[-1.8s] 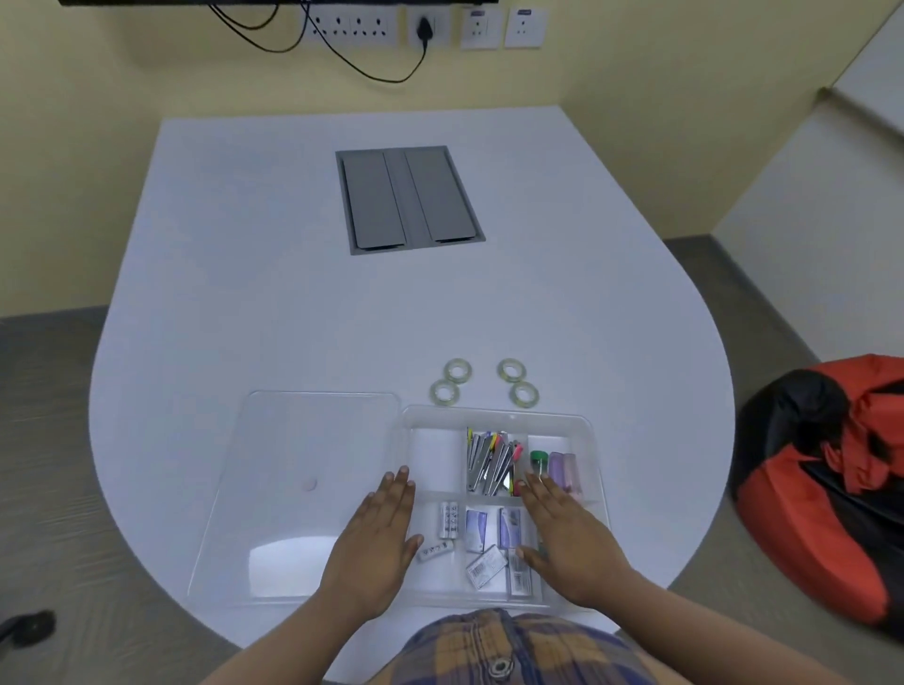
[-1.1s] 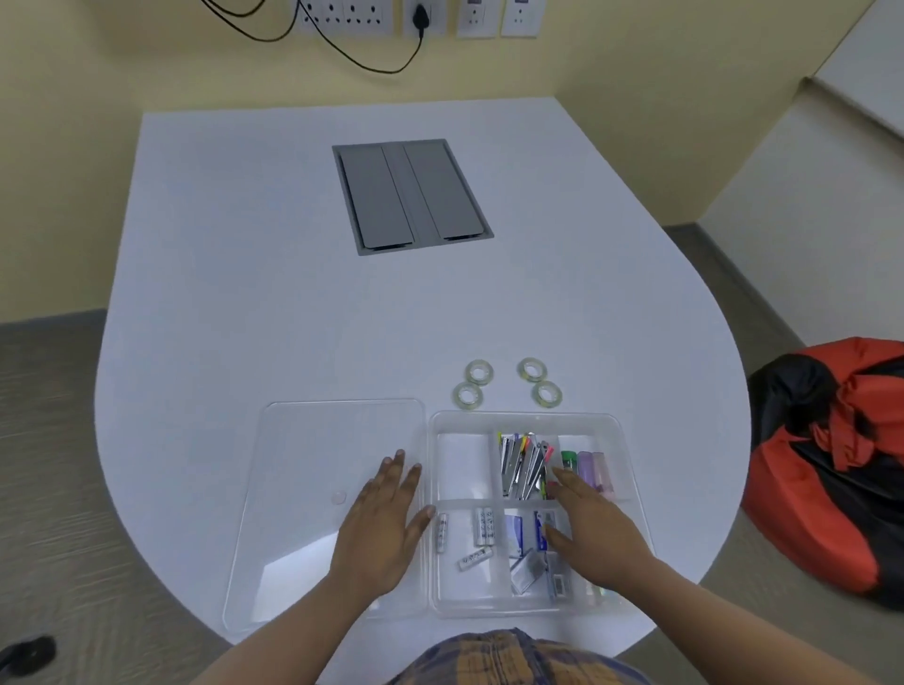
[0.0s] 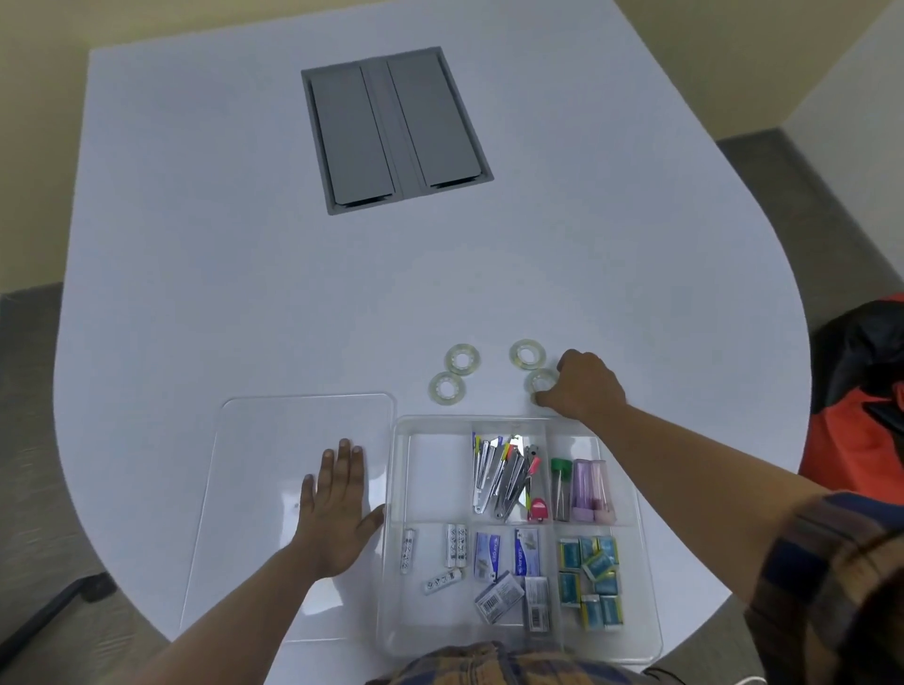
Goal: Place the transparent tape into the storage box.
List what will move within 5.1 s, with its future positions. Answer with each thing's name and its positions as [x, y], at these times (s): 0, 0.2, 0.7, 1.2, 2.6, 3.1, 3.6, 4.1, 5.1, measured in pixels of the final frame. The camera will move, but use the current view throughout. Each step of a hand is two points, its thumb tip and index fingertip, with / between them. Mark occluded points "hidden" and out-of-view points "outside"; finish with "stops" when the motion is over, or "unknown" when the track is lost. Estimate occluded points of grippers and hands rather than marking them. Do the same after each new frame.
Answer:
transparent tape roll: [541, 383] [542, 381] [477, 425] [446, 485] [447, 496] stops
transparent tape roll: [527, 354] [527, 354] [527, 354] [527, 354] [525, 355] [522, 356] [507, 373] [466, 411] [446, 470]
right hand: [533, 396]/[562, 374] [538, 395]/[559, 376] [473, 449]/[473, 412] [473, 506]/[463, 501] [532, 370]/[535, 351] [547, 359]/[531, 354] [515, 387]/[512, 366] [478, 432]/[474, 420] [494, 451]/[482, 427]

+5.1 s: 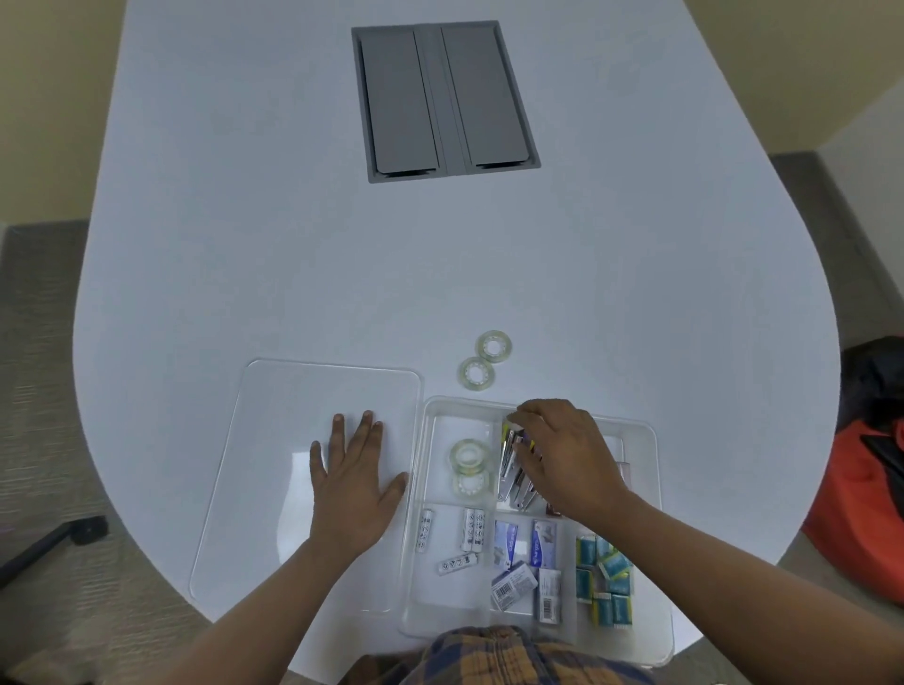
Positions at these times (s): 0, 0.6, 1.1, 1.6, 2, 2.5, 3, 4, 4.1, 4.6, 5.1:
transparent tape roll: [476, 373] [476, 373] [475, 372] [459, 388] [464, 459] [442, 476] stops
transparent tape roll: [493, 346] [493, 346] [493, 346] [493, 346] [493, 346] [493, 346] [493, 346] [493, 398] [486, 429] [471, 455] [466, 455]
left hand: [404, 471]/[377, 423] [467, 371]/[454, 358] [460, 373]/[453, 372] [456, 384]/[447, 375] [460, 447]/[452, 436] [401, 414]/[395, 399] [398, 458]/[380, 412] [400, 459]/[380, 412] [401, 460]/[380, 411] [413, 478]/[379, 409] [418, 479]/[379, 410]
right hand: [524, 442]/[514, 416] [515, 449]/[522, 398] [515, 448]/[523, 396] [515, 450]/[522, 398] [515, 450]/[522, 398] [511, 408]/[515, 394] [509, 366]/[500, 347] [499, 425]/[494, 408] [496, 457]/[488, 439] [482, 472]/[476, 451] [482, 473]/[468, 447]

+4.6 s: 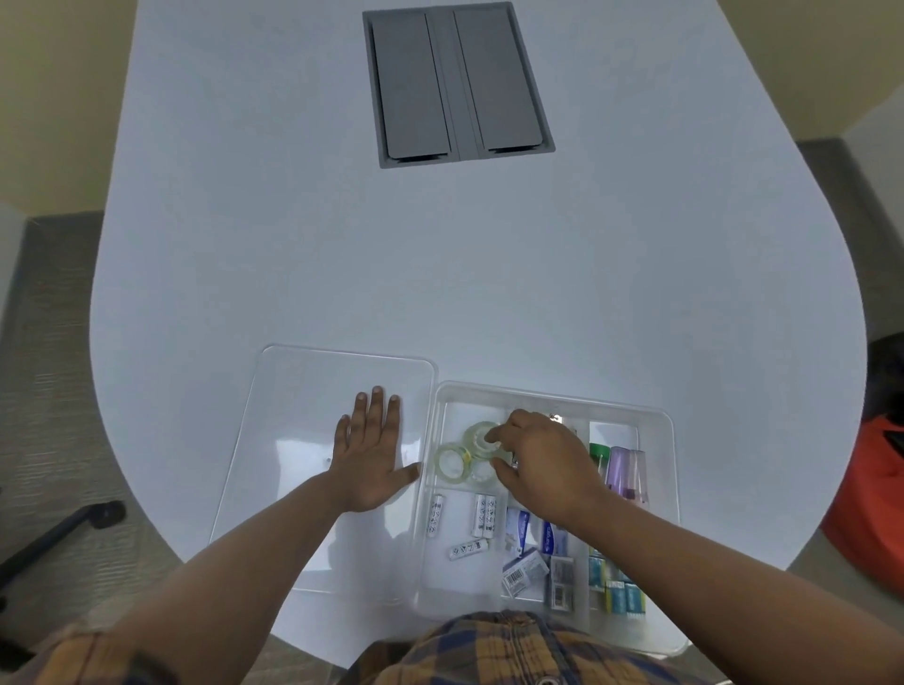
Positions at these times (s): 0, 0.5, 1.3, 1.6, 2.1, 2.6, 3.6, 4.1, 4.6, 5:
transparent tape roll: [452, 462] [452, 462] [452, 462] [452, 462] [452, 462] [454, 463] [471, 465] stops
transparent tape roll: [483, 439] [478, 439] [476, 435] [473, 431] [465, 416] [463, 416] [463, 416] [463, 416] [470, 419] [469, 420]
right hand: [494, 457]/[487, 437] [493, 459]/[479, 432] [507, 446]/[486, 425] [509, 438]/[483, 420] [497, 430]/[477, 415] [478, 469]/[460, 446] [498, 446]/[490, 435] [497, 446]/[491, 427] [488, 447]/[488, 427] [483, 442]/[481, 413]

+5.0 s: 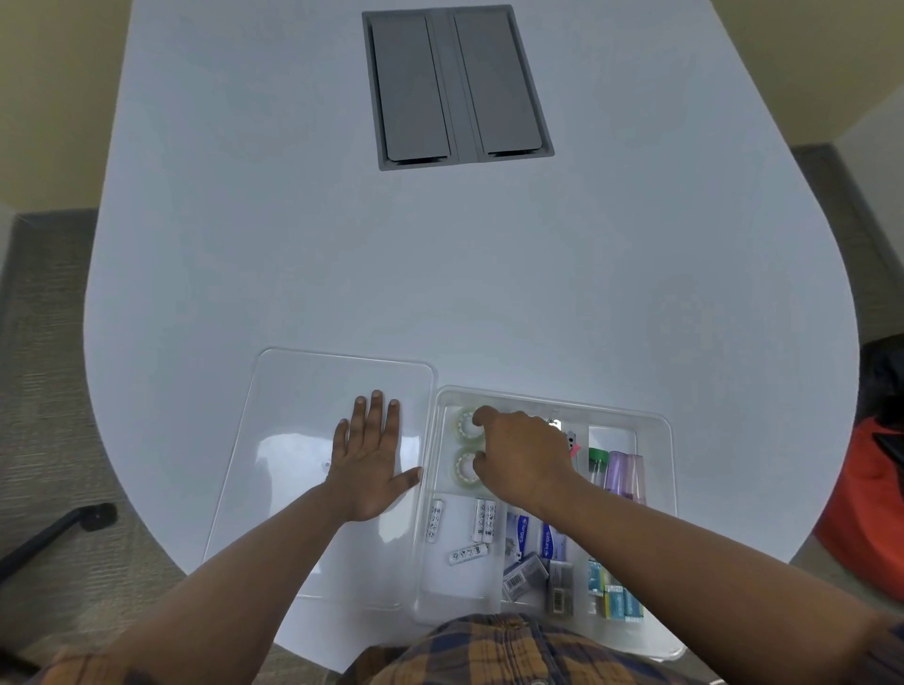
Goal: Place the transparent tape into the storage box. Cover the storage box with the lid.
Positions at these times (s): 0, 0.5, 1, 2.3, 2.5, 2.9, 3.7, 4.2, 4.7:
transparent tape roll: [470, 425] [470, 431] [467, 449] stops
clear plastic lid: [326, 472] [326, 472] [326, 472] [311, 491] [294, 510] [397, 468] [574, 469] [570, 533] [558, 522]
left hand: [428, 467]/[391, 399] [425, 468]/[392, 400] [422, 466]/[390, 401] [224, 504]/[205, 495] [204, 514]/[198, 515] [332, 586]/[338, 588] [537, 642]/[524, 599] [433, 515]/[429, 508] [437, 501]/[419, 476]
right hand: [483, 447]/[481, 418] [484, 476]/[468, 437] [488, 478]/[484, 451] [500, 552]/[494, 486] [505, 556]/[498, 489] [537, 519]/[524, 514] [747, 525]/[725, 466] [712, 616]/[704, 566] [677, 579]/[682, 553]

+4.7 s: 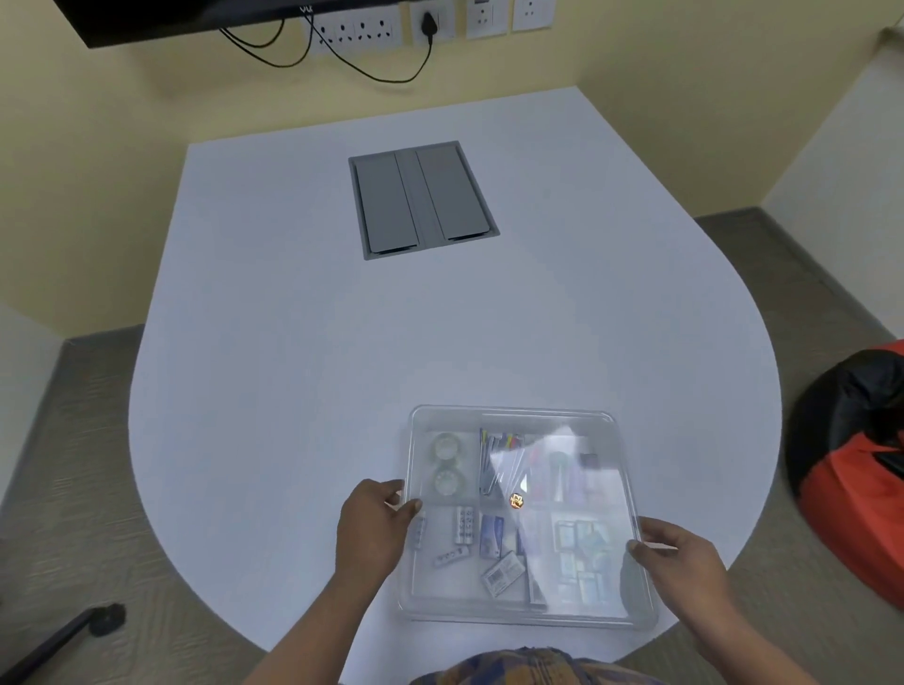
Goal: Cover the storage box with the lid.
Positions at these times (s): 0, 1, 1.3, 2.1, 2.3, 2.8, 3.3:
clear plastic lid: [520, 507] [478, 489] [479, 487] [470, 455] [468, 447] stops
clear compartment storage box with stationery: [521, 514] [480, 496] [479, 495] [473, 466] [472, 457] stops
left hand: [415, 497]/[400, 480] [376, 487]/[382, 497] [382, 488]/[373, 481] [383, 473]/[385, 378] [383, 470]/[391, 389] [388, 548]/[398, 432] [387, 542]/[396, 428]
right hand: [629, 546]/[633, 525] [581, 487]/[587, 513] [580, 482]/[585, 481] [544, 483]/[546, 376] [540, 476]/[533, 395] [556, 537]/[540, 419] [556, 533]/[541, 415]

